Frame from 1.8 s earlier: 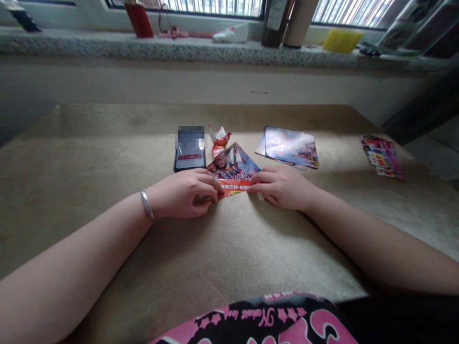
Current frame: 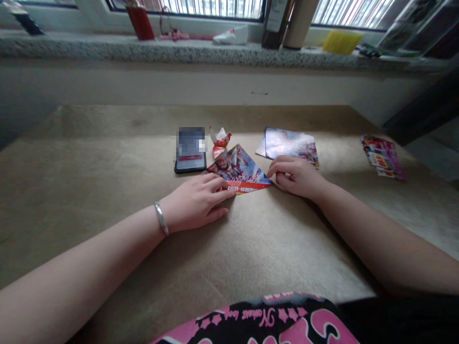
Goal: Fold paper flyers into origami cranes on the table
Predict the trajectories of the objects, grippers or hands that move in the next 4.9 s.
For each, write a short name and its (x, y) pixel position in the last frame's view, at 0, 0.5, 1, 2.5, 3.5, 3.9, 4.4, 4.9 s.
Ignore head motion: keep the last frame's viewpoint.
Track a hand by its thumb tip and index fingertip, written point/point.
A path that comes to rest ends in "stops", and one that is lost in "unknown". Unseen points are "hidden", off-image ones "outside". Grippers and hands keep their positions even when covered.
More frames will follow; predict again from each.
colorful partly folded paper flyer: (238, 173) (253, 180) (258, 185) (246, 175) (254, 174) (257, 174) stops
left hand: (229, 210)/(237, 194) (230, 223)/(242, 200) (232, 216)/(246, 203) (226, 193)/(224, 190) (226, 194)/(237, 188) (230, 201)/(238, 186) (229, 206)/(244, 188) (233, 209)/(245, 190)
right hand: (278, 175)/(268, 180) (272, 170)/(259, 163) (274, 171)/(266, 170) (262, 196)/(257, 181) (271, 191)/(269, 195) (270, 176)/(271, 180) (270, 174)/(273, 180) (269, 174)/(272, 175)

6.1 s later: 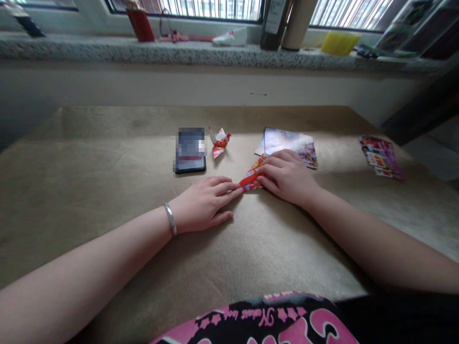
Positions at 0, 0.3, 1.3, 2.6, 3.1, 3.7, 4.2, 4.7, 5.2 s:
left hand: (233, 213)/(244, 191) (234, 212)/(244, 191) (233, 210)/(242, 191) (225, 205)/(240, 193) (226, 205)/(240, 194) (226, 205)/(237, 195) (221, 197)/(228, 201) (227, 205)/(236, 197) (226, 204)/(239, 195)
right hand: (258, 179)/(260, 177) (249, 185)/(255, 185) (247, 183)/(253, 184) (247, 184)/(253, 184) (242, 187)/(249, 187) (242, 187)/(249, 187) (242, 189)/(250, 189) (244, 192)/(242, 192) (246, 193)/(238, 194)

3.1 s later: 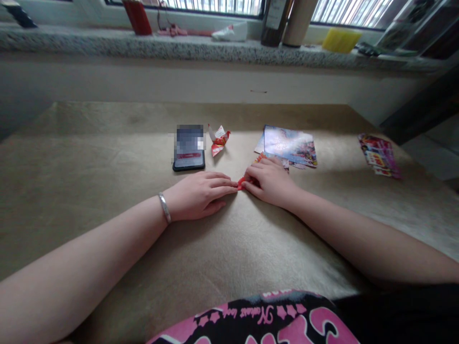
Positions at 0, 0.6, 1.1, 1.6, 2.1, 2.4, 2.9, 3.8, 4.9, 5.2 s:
left hand: (226, 201)/(240, 191) (225, 202)/(237, 191) (221, 193)/(227, 197) (227, 202)/(236, 194) (226, 201)/(239, 191) (226, 202)/(239, 192) (229, 199)/(237, 193) (222, 201)/(234, 197) (219, 198)/(228, 197) (216, 195)/(224, 195)
right hand: (242, 184)/(249, 184) (242, 183)/(250, 184) (242, 186)/(250, 185) (244, 188)/(242, 188) (246, 190)/(238, 191) (246, 191)/(237, 191) (246, 189)/(239, 191) (251, 188)/(245, 191) (259, 185)/(254, 189) (255, 184)/(251, 188)

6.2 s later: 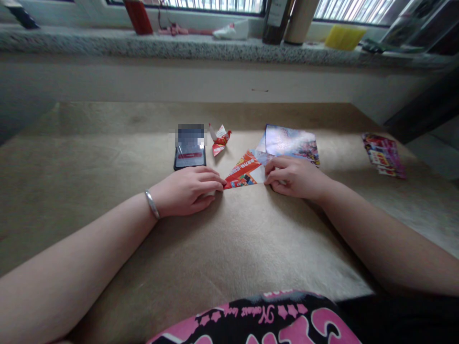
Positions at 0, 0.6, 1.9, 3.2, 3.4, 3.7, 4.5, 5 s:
colorful partly folded paper flyer: (249, 171) (249, 171) (252, 171) (243, 179) (243, 180) (246, 179) (248, 188) (250, 195)
left hand: (214, 196)/(224, 193) (214, 196)/(220, 196) (216, 197)/(218, 196) (228, 199)/(237, 186) (228, 201)/(238, 187) (230, 203)/(239, 188) (238, 215)/(245, 190) (241, 218)/(249, 198)
right hand: (275, 182)/(267, 187) (279, 180)/(271, 186) (289, 179)/(282, 185) (261, 179)/(251, 167) (264, 176)/(257, 167) (274, 165)/(266, 176) (259, 204)/(254, 184) (270, 212)/(256, 197)

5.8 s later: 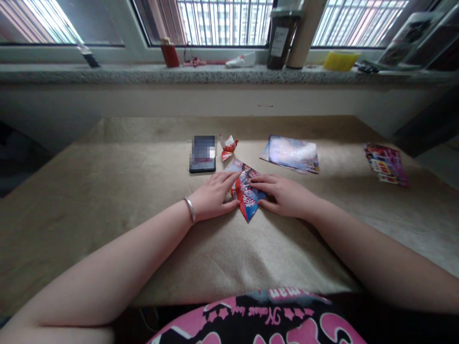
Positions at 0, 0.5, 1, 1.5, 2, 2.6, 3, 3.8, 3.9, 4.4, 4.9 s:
colorful partly folded paper flyer: (247, 189) (246, 190) (245, 188) (243, 187) (243, 186) (244, 183) (244, 179) (246, 179) (246, 179) (247, 179) (244, 184)
left hand: (238, 202)/(240, 173) (238, 205)/(244, 179) (226, 194)/(232, 191) (230, 206)/(238, 194) (232, 205)/(238, 187) (241, 207)/(250, 192) (244, 207)/(252, 189) (244, 204)/(250, 186) (245, 206)/(251, 188) (246, 206)/(252, 188) (243, 209)/(243, 170)
right hand: (259, 202)/(248, 186) (259, 207)/(246, 188) (259, 205)/(249, 187) (262, 200)/(252, 187) (268, 188)/(260, 189) (259, 189)/(256, 189) (260, 180)/(259, 180) (259, 180)/(265, 178) (259, 178)/(266, 178) (263, 176)/(267, 162) (258, 182)/(268, 186)

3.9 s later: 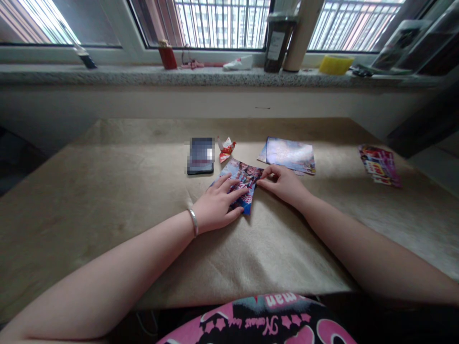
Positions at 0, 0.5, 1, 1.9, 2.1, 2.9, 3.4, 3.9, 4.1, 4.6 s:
colorful partly folded paper flyer: (243, 183) (245, 182) (242, 188) (242, 198) (242, 198) (240, 196) (239, 191) (243, 186) (240, 182) (250, 180)
left hand: (242, 209)/(248, 191) (243, 209)/(249, 191) (241, 212)/(240, 174) (243, 224)/(245, 175) (242, 225)/(247, 177) (240, 202)/(242, 169) (239, 193)/(241, 193) (243, 195)/(244, 183) (241, 193)/(242, 192) (241, 192)/(241, 188)
right hand: (257, 182)/(263, 181) (260, 179)/(264, 165) (256, 186)/(265, 190) (255, 194)/(259, 195) (255, 192)/(259, 193) (252, 194)/(251, 196) (251, 203)/(244, 197) (256, 189)/(255, 189) stops

